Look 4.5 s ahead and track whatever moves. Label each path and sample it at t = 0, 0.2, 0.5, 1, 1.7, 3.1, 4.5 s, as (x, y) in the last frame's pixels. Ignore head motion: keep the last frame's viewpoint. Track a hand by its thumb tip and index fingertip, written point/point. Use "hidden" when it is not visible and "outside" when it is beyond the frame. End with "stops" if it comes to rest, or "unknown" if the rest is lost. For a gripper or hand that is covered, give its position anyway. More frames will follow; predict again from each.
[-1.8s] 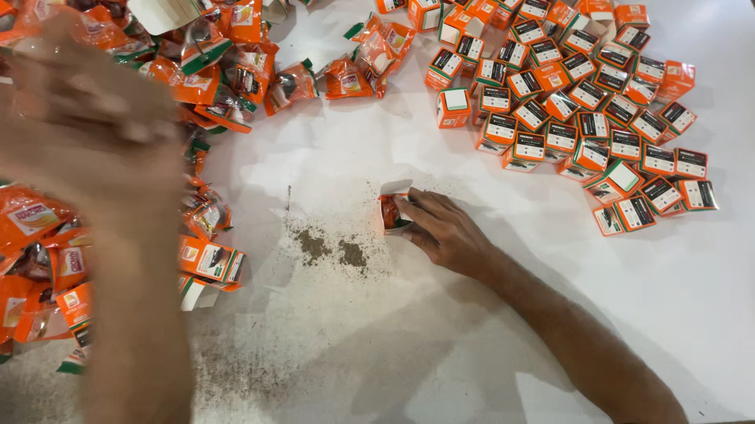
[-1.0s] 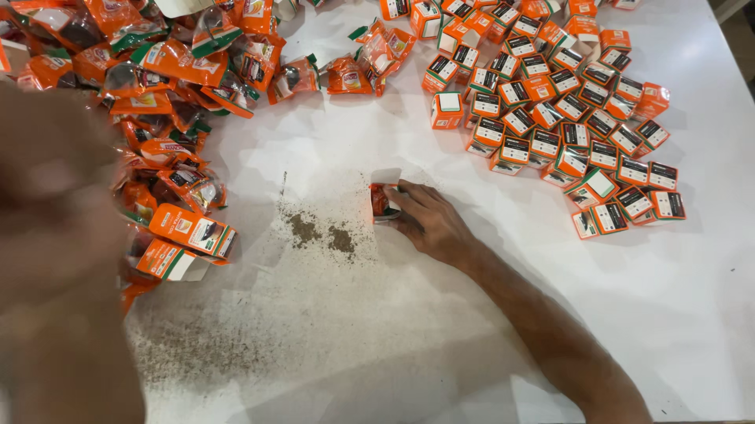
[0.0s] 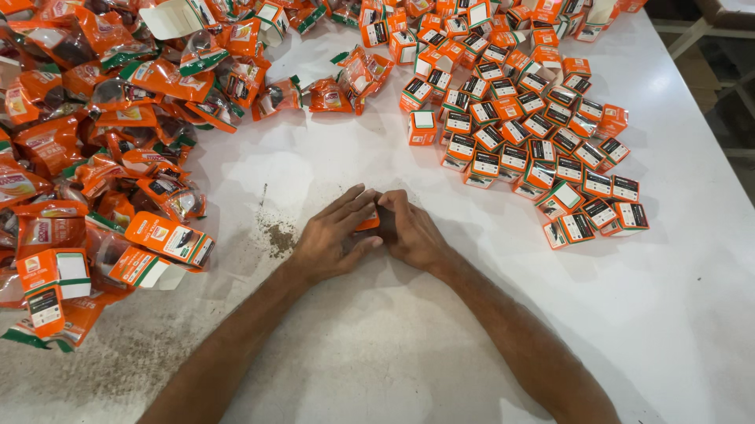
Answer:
small orange carton: (369, 219) (367, 217) (371, 218) (375, 192) (424, 131) stops
small orange carton: (169, 239) (169, 239) (169, 239) (169, 239) (324, 219) (359, 206) (344, 212)
left hand: (372, 231)/(373, 206) (364, 226)/(370, 212) (363, 228)/(368, 217) (353, 228)/(366, 200) (314, 228)/(308, 175) (339, 231)/(356, 194) (329, 195)/(334, 197)
right hand: (381, 232)/(384, 200) (376, 233)/(382, 199) (373, 234)/(381, 201) (378, 214)/(382, 166) (339, 229)/(322, 208) (351, 226)/(353, 194) (348, 228)/(342, 194)

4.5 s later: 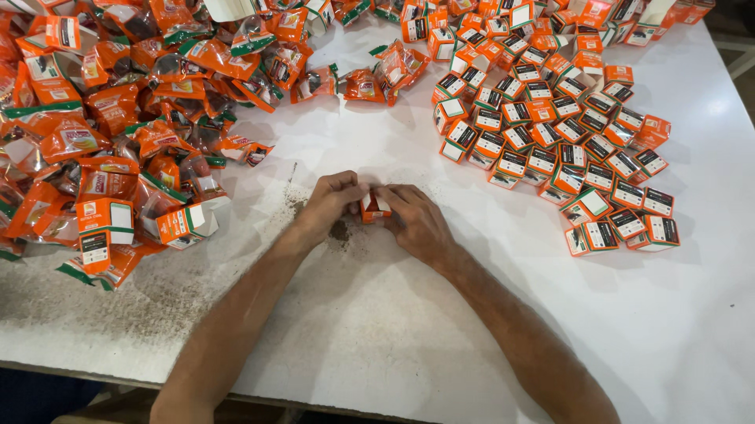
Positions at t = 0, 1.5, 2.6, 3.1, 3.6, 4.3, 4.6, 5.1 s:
small orange carton: (375, 206) (446, 162) (461, 162) stops
small orange carton: (185, 224) (185, 224) (366, 213) (361, 219) (365, 222) (383, 227) (381, 224) (373, 215)
orange plastic pouch: (243, 150) (243, 150) (269, 143) (277, 162) (356, 210) (388, 221) (377, 216) (371, 214)
left hand: (363, 189)/(367, 192) (347, 209)/(348, 183) (281, 152)/(241, 132) (272, 161)/(263, 139) (331, 196)/(329, 188) (361, 233)/(370, 203) (369, 217)/(365, 203) (370, 203)/(367, 201)
right hand: (377, 222)/(375, 188) (407, 190)/(436, 147) (350, 237)/(367, 192) (342, 239)/(357, 199) (347, 243)/(361, 206) (365, 244)/(375, 206) (370, 246)/(376, 203) (376, 240)/(385, 195)

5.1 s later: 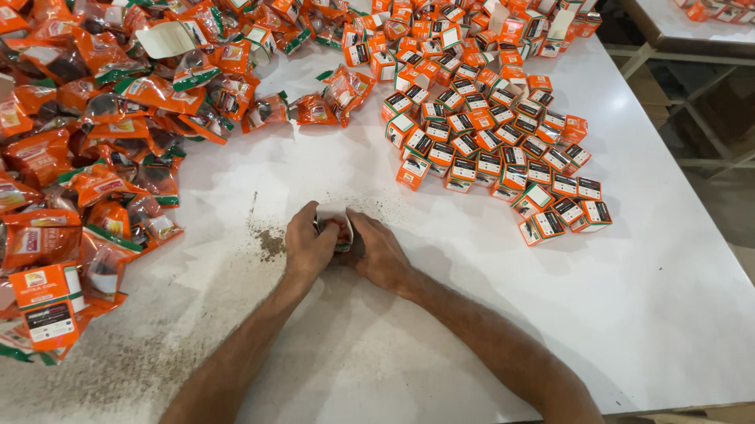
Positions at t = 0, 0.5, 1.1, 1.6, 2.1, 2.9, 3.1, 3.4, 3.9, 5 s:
small orange carton: (336, 233) (336, 240) (341, 238) (344, 234) (335, 225) (400, 113) (403, 108) (403, 108) hidden hidden
small orange carton: (169, 39) (169, 39) (169, 39) hidden hidden (175, 38) (269, 52) (365, 156) (366, 161) (390, 166)
orange plastic pouch: (346, 90) (346, 90) (346, 90) (346, 90) (346, 90) (346, 90) (346, 90) (349, 97) (321, 157) (313, 170)
orange plastic pouch: (314, 111) (314, 111) (314, 111) (314, 111) (314, 111) (314, 111) (314, 111) (306, 130) (292, 164) (273, 185)
left hand: (330, 222)/(327, 220) (323, 221)/(324, 228) (341, 247)/(346, 227) (339, 249)/(341, 239) (324, 253)/(333, 236) (153, 25)/outside (240, 56)/(252, 32) (366, 68)/(362, 40) (333, 167)/(333, 141) outside
right hand: (340, 258)/(344, 212) (336, 256)/(334, 229) (344, 251)/(360, 220) (338, 255)/(358, 222) (342, 244)/(337, 202) (373, 163)/(382, 127) (361, 175)/(392, 124) (354, 186)/(373, 132) (355, 188)/(374, 133) (383, 190)/(408, 148)

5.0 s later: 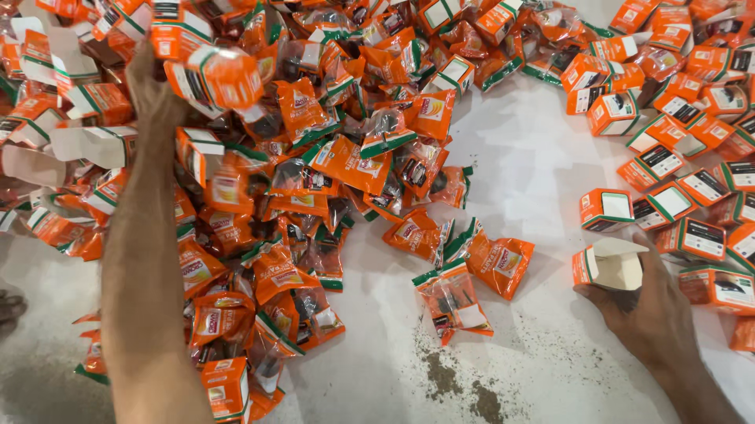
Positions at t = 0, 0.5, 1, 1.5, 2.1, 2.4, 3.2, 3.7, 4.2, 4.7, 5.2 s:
small orange carton: (609, 270) (611, 264) (618, 271) (611, 263) (619, 273) (612, 273) (601, 245) (590, 242) (641, 353) (570, 407) outside
small orange carton: hidden (419, 298) (419, 298) (419, 298) (419, 298) (419, 298) (419, 298) (435, 319) (495, 323) stops
small orange carton: (224, 80) (371, 135) (467, 212) (467, 212) (467, 212) (467, 212) (471, 209) (472, 195) (494, 208) (502, 239) (502, 239)
small orange carton: hidden hidden hidden (340, 143) (463, 381) (463, 381) (463, 381) (363, 330) hidden hidden hidden
small orange carton: hidden hidden hidden (364, 335) (364, 335) (364, 335) (364, 335) (368, 230) hidden hidden hidden
orange plastic pouch: hidden hidden hidden hidden hidden hidden hidden hidden hidden (358, 273) outside
left hand: (199, 53)/(182, 34) (268, 85)/(271, 47) (239, 41)/(189, 13) (353, 162)/(336, 116) (312, 36)/outside (286, 23)/(270, 14) (461, 234)/(493, 164) outside/(471, 387) (489, 208)/(487, 189) (371, 298)/(363, 270) outside
right hand: (580, 288)/(635, 238) (583, 286)/(640, 228) (590, 293)/(648, 239) (582, 284)/(639, 229) (589, 294)/(648, 238) (582, 294)/(641, 238) (560, 268)/(620, 216) (548, 264)/(611, 207) (603, 358)/(648, 306) (535, 415)/(578, 357) outside/(564, 405)

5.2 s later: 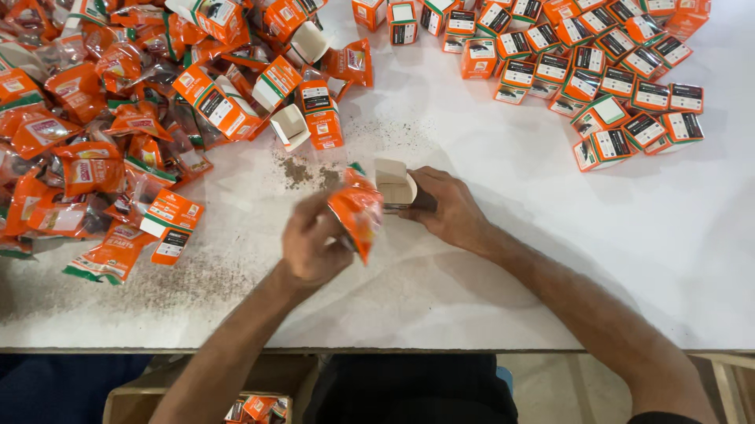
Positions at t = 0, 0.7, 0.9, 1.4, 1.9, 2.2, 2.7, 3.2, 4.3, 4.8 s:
small orange carton: (398, 188) (393, 194) (394, 194) (393, 196) (399, 203) (400, 199) (452, 129) (485, 92) stops
small orange carton: (290, 126) (290, 126) (290, 126) (290, 126) (290, 126) (290, 126) (290, 126) (445, 162) (433, 182) (433, 180)
orange plastic pouch: (357, 212) (397, 193) (395, 193) hidden hidden hidden hidden hidden hidden hidden
orange plastic pouch: (348, 64) (348, 64) (348, 64) (348, 64) (348, 64) (348, 64) (348, 64) (348, 64) (422, 175) (423, 168)
left hand: (352, 212)/(339, 201) (386, 193)/(373, 169) (388, 188)/(385, 182) (386, 191)/(387, 191) (398, 224)/(402, 200) (394, 221)/(399, 205) (325, 176)/(321, 145) (425, 158)/(422, 144) (412, 194)/(418, 164) (420, 175)/(416, 169)
right hand: (403, 217)/(398, 179) (408, 224)/(404, 178) (403, 222)/(411, 169) (405, 222)/(398, 191) (418, 218)/(423, 189) (411, 221)/(420, 187) (419, 190)/(434, 136) (419, 186)/(443, 136) (419, 194)/(425, 164) (422, 199)/(431, 163)

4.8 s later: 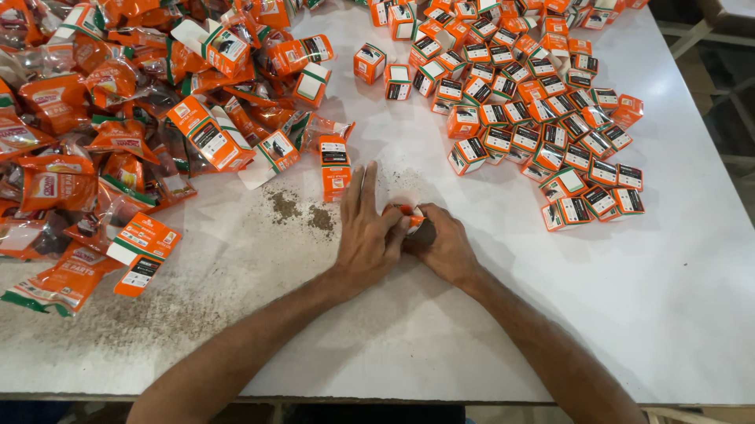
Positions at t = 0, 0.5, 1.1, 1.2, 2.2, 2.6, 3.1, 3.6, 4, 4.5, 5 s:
small orange carton: (413, 226) (411, 220) (401, 218) (400, 220) (406, 220) (404, 224) (465, 179) stops
small orange carton: (335, 167) (335, 167) (335, 167) (335, 167) (335, 167) (335, 167) (364, 161) (408, 215) (412, 225) (426, 229) (409, 224)
orange plastic pouch: (329, 130) (329, 130) (329, 130) (329, 130) (329, 130) (329, 130) (329, 130) (325, 135) (364, 179) (403, 226) (394, 221)
left hand: (405, 222)/(401, 215) (399, 211)/(391, 200) (396, 210)/(398, 211) (391, 211)/(397, 212) (399, 235)/(403, 222) (392, 247)/(396, 238) (377, 188)/(359, 159) (334, 156)/(344, 122) (349, 194)/(354, 166) (387, 247)/(403, 219) (392, 217)/(380, 196)
right hand: (402, 243)/(414, 211) (400, 243)/(413, 210) (410, 242)/(409, 203) (410, 242)/(409, 205) (407, 242)/(422, 215) (403, 246)/(411, 202) (405, 221)/(423, 178) (388, 238)/(403, 202) (390, 248)/(403, 210) stops

